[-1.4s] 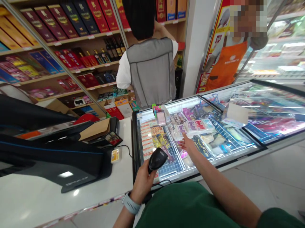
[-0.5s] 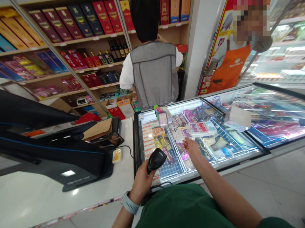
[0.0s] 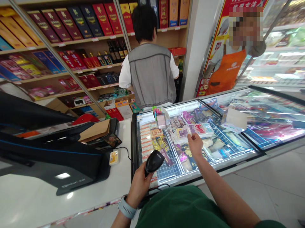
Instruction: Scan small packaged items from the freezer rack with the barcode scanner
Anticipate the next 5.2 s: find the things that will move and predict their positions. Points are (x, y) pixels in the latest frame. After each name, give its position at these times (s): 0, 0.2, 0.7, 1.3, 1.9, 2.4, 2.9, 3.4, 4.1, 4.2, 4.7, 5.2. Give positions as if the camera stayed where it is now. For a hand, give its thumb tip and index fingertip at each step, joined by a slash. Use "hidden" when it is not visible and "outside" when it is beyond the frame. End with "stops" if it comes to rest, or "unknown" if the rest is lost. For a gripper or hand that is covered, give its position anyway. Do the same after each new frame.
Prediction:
black handheld barcode scanner: (154, 161) (154, 161) (153, 161) (153, 162) (153, 163) (153, 163) (152, 164) stops
small clear packet with purple label: (182, 133) (182, 133) (181, 134) (181, 132) (181, 134) (180, 135) (179, 136) (176, 136) (172, 137) (171, 137) (167, 138) (167, 138)
left hand: (152, 170)/(153, 161) (152, 170)/(153, 161) (152, 170)/(152, 160) (152, 170)/(152, 161) (151, 172)/(152, 163) (151, 172)/(152, 164) (149, 175)/(150, 165) (149, 176)/(150, 165) (148, 177)/(148, 162) (148, 176)/(147, 161) (147, 175)/(148, 165) (147, 176)/(149, 166)
right hand: (189, 135)/(190, 136) (189, 134)/(189, 132) (185, 137)/(186, 136) (186, 137)/(187, 134) (187, 137)/(188, 135) (188, 137)/(189, 135) (188, 137)/(189, 135) (185, 137)/(185, 136) (179, 138)/(179, 137) (178, 138)/(179, 137) (174, 139)/(175, 139) (173, 140)/(174, 140)

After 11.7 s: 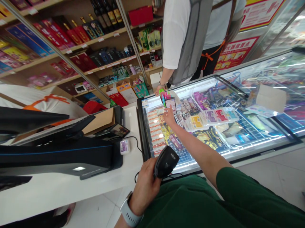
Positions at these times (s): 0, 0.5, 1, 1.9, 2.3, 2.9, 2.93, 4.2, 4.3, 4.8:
black handheld barcode scanner: (166, 163) (165, 164) (166, 166) (185, 173) (182, 173) (178, 174) (178, 175) (178, 171) stops
small clear packet with yellow label: (195, 122) (195, 122) (195, 122) (195, 122) (195, 122) (194, 124) (194, 124) (192, 134) (191, 134) (195, 135)
left hand: (157, 174)/(164, 160) (157, 174)/(164, 161) (162, 174)/(165, 163) (176, 185)/(181, 169) (175, 185)/(179, 170) (171, 186)/(175, 170) (171, 186)/(174, 170) (171, 182)/(174, 166) stops
right hand: (165, 115)/(164, 110) (164, 115)/(163, 110) (170, 122)/(170, 117) (196, 132)/(199, 122) (198, 136)/(198, 127) (197, 130)/(198, 133) (197, 130)/(198, 133) (199, 138)/(201, 131) (198, 138)/(201, 131) (202, 135)/(201, 134)

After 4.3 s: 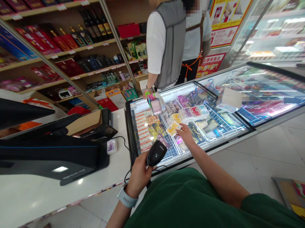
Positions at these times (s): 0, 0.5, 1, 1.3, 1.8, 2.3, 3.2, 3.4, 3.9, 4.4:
black handheld barcode scanner: (156, 154) (156, 153) (157, 152) (158, 152) (157, 152) (157, 153) (155, 151) (152, 147) (154, 146) (154, 140)
small clear packet with yellow label: (173, 129) (175, 128) (174, 125) (174, 123) (173, 123) (173, 123) (171, 125) (170, 125) (170, 124) (169, 123)
left hand: (151, 164)/(153, 150) (152, 163)/(154, 149) (152, 161)/(154, 148) (152, 161)/(155, 147) (151, 162)/(154, 148) (152, 163)/(154, 150) (151, 161)/(154, 149) (147, 157)/(151, 146) (150, 153)/(153, 142) (151, 147)/(153, 139)

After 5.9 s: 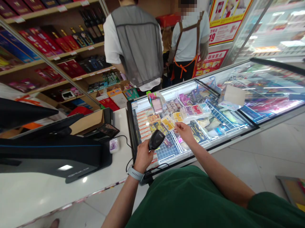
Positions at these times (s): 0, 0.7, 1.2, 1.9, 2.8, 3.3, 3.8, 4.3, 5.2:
black handheld barcode scanner: (156, 141) (157, 140) (157, 140) (157, 140) (156, 141) (155, 142) (151, 145) (143, 149) (123, 159)
small clear packet with yellow label: (168, 123) (168, 123) (167, 123) (167, 123) (166, 124) (164, 125) (161, 128) (147, 133) (116, 140)
left hand: (152, 148)/(154, 139) (153, 148)/(155, 139) (153, 148)/(155, 140) (152, 148)/(155, 140) (152, 149)/(154, 140) (151, 150)/(154, 141) (148, 154)/(150, 144) (140, 160)/(142, 150) (123, 171)/(123, 162)
right hand: (174, 127)/(174, 124) (174, 127)/(174, 125) (174, 127)/(174, 125) (174, 127)/(173, 124) (172, 127)/(172, 125) (170, 128)/(170, 126) (165, 128)/(166, 127) (151, 135)/(150, 133) (118, 140)/(116, 137)

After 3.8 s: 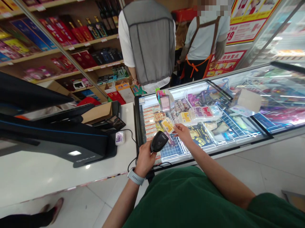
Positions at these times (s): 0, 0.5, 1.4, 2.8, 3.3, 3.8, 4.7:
black handheld barcode scanner: (159, 142) (150, 145) (130, 153) (125, 155) (132, 152) (148, 149) (162, 151)
small clear packet with yellow label: (168, 126) (153, 130) (122, 133) hidden (118, 137) stops
left hand: (154, 151)/(157, 141) (146, 156)/(149, 146) (129, 164)/(130, 156) (124, 165)/(125, 159) (130, 163)/(131, 155) (145, 158)/(146, 149) (161, 160)/(161, 151)
right hand: (173, 127)/(174, 126) (158, 132)/(157, 130) (125, 134)/(123, 130) unknown

